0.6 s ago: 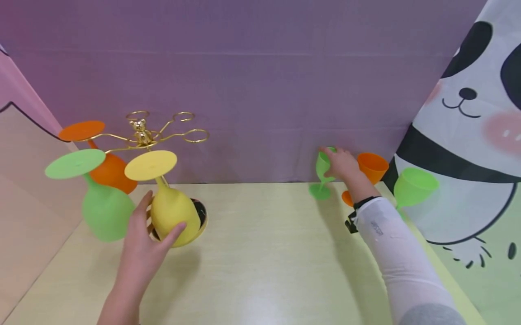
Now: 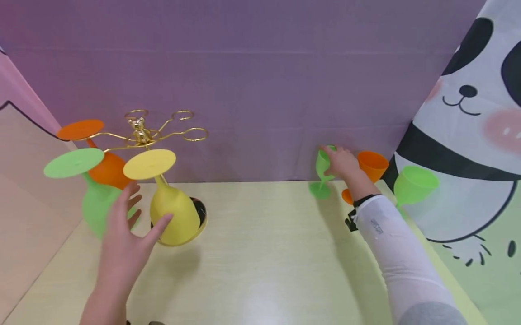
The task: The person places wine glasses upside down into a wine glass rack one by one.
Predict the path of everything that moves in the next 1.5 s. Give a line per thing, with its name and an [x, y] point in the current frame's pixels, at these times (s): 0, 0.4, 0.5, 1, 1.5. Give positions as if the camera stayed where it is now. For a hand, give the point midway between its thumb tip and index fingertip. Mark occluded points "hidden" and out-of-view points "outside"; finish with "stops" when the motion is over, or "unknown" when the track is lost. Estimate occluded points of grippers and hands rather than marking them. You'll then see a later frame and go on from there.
left hand: [155, 198] [131, 182] [129, 176] [121, 132] unknown

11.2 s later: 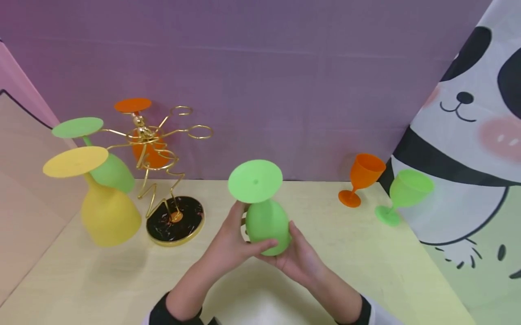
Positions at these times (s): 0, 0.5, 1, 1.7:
green plastic wine glass: [264, 214] [263, 214] [262, 213] [247, 207]
left hand: [269, 216] [267, 218] [267, 218] [252, 213]

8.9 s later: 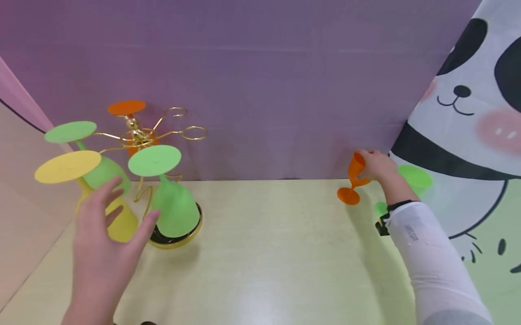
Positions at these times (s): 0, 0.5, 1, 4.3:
left hand: [142, 195] [120, 144] [131, 100] unknown

